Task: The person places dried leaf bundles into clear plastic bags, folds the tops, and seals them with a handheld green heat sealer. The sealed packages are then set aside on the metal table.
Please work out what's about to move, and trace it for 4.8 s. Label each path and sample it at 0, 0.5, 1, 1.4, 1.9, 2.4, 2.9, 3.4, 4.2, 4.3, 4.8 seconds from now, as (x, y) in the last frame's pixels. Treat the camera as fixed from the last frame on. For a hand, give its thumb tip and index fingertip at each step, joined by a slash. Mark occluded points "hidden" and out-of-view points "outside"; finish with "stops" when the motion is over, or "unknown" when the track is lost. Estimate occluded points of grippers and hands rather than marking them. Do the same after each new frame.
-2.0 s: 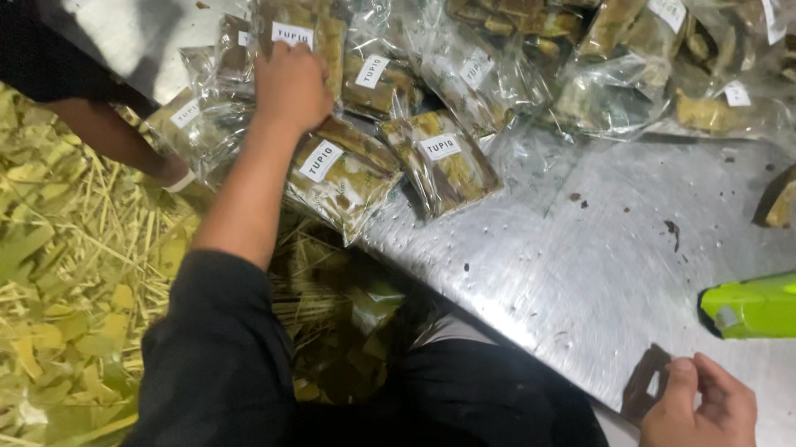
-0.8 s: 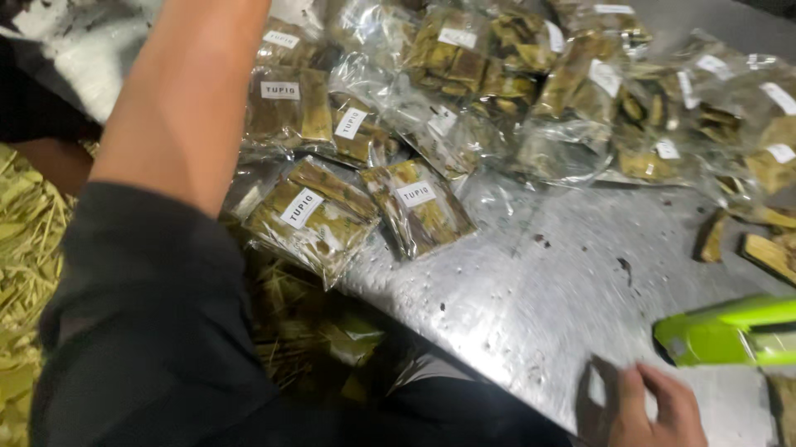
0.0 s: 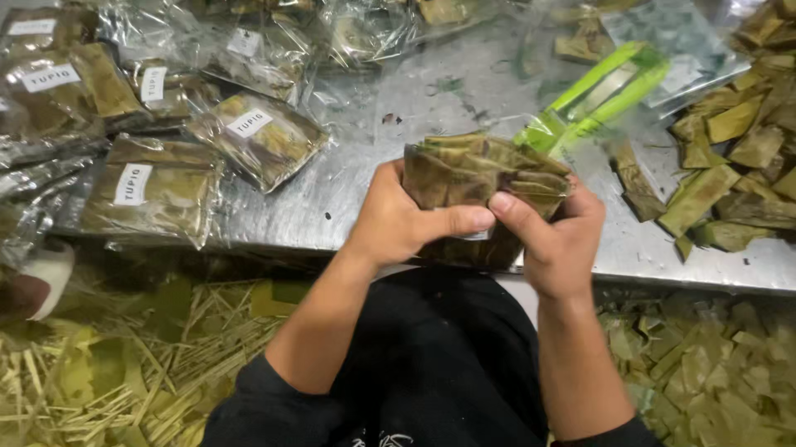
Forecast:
clear bag of leaf-wrapped tupig: (479, 199) (474, 238) (452, 256) (458, 219) (477, 212) (455, 234) (459, 200) (446, 204) (447, 215) stops
left hand: (477, 220)/(476, 171) (470, 217)/(472, 195) (452, 228)/(459, 208) (459, 233)/(457, 212) (463, 260)/(462, 237) (458, 222)/(453, 199) (448, 231)/(452, 201) (391, 279)/(398, 273) (387, 292)/(392, 290) (388, 292)/(392, 291) (397, 292)/(412, 282)
right hand: (502, 199)/(512, 168) (485, 221)/(488, 214) (483, 234)/(474, 225) (461, 256)/(462, 230) (478, 254)/(479, 223) (470, 257)/(478, 216) (487, 225)/(491, 216) (480, 283)/(476, 274) (466, 331)/(469, 332) (468, 331)/(470, 333) (479, 301)/(470, 294)

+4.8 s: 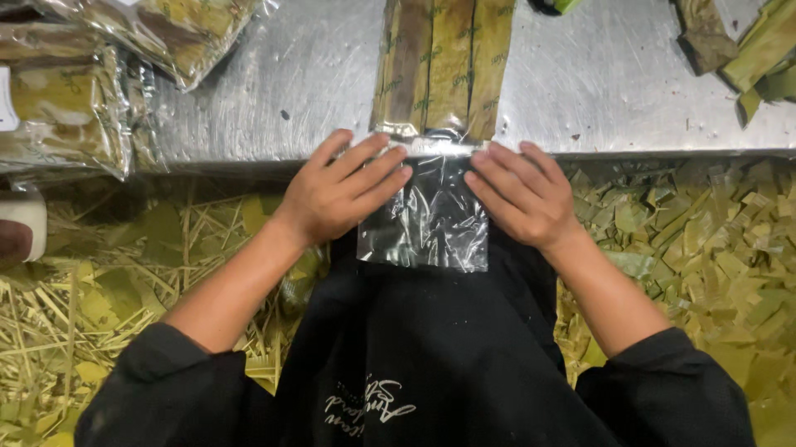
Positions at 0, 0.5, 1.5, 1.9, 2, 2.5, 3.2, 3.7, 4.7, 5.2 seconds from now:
clear bag of leaf-wrapped tupig: (443, 72) (435, 76) (442, 74) (442, 79) (445, 80) (444, 75) (445, 103) (447, 108) (450, 114) (451, 121)
left hand: (380, 186)/(398, 171) (393, 83)/(400, 114) (410, 41)/(392, 51) (406, 51)/(388, 58) (406, 51)/(387, 58) (402, 35)/(377, 50) (390, 109)/(378, 120) (400, 124)/(383, 134) (420, 152)/(395, 148) outside
right hand: (487, 183)/(476, 176) (492, 120)/(487, 113) (507, 41)/(494, 67) (503, 26)/(496, 57) (506, 25)/(498, 56) (498, 10)/(509, 40) (463, 30)/(477, 41) (444, 37)/(460, 37) (432, 175)/(464, 38) (429, 180)/(468, 46)

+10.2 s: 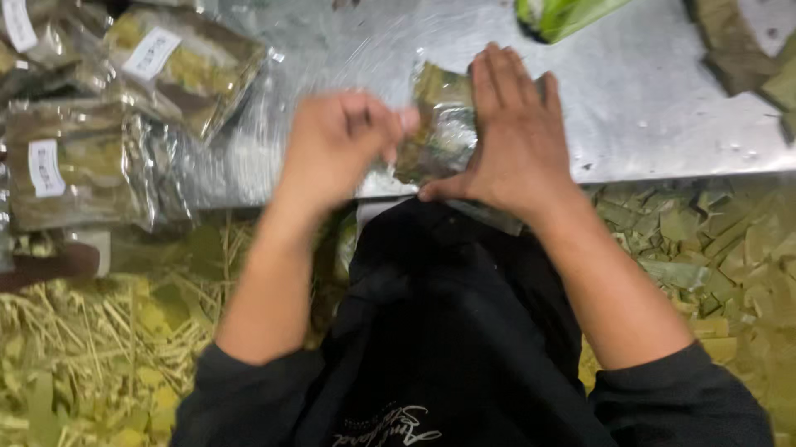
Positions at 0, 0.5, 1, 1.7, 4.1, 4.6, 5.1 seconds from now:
clear bag of leaf-wrapped tupig: (455, 137) (462, 127) (466, 125) (471, 126) outside outside hidden
left hand: (408, 112)/(398, 132) (417, 150)/(406, 175) (411, 126)/(367, 144) (420, 187)/(400, 129) outside outside outside
right hand: (422, 202)/(477, 50) (426, 196)/(480, 49) (429, 192)/(478, 43) (439, 196)/(478, 42) unknown

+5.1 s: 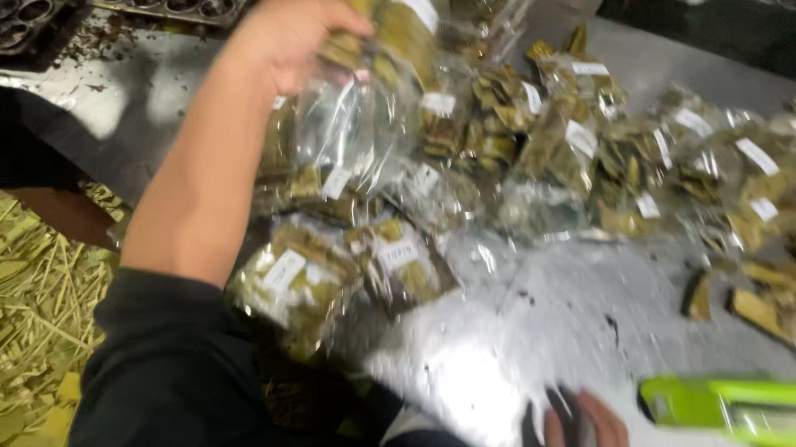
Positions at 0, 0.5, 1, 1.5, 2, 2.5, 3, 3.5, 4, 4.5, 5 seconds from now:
clear bag of leaf-wrapped tupig: (386, 37) (595, 444) outside outside outside outside outside outside outside outside outside
left hand: (363, 25)/(364, 35) (502, 398)/(527, 336) outside outside/(527, 442) outside/(531, 441) outside outside outside outside (554, 427)/(552, 417) (554, 424)/(558, 417)
right hand: (541, 409)/(596, 392) outside/(630, 441) outside outside outside outside outside outside outside outside outside

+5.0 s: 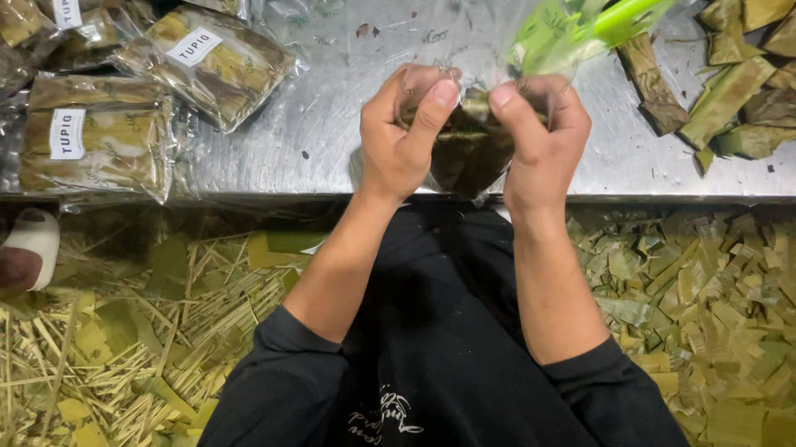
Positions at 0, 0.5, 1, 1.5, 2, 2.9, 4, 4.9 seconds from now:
clear bag of leaf-wrapped tupig: (470, 139) (471, 137) (476, 162) (470, 151) (474, 159) (497, 162) (412, 133) (423, 128)
left hand: (448, 90)/(451, 87) (481, 131)/(457, 85) (480, 161)/(462, 103) (468, 167)/(462, 122) (466, 191)/(461, 153) (473, 218)/(465, 168) (483, 136)/(433, 61) (393, 221)/(398, 212)
right hand: (503, 97)/(513, 100) (516, 93)/(523, 90) (511, 131)/(522, 131) (476, 175)/(487, 143) (482, 183)/(492, 150) (490, 182)/(499, 149) (505, 265)/(511, 255) (485, 216)/(489, 202)

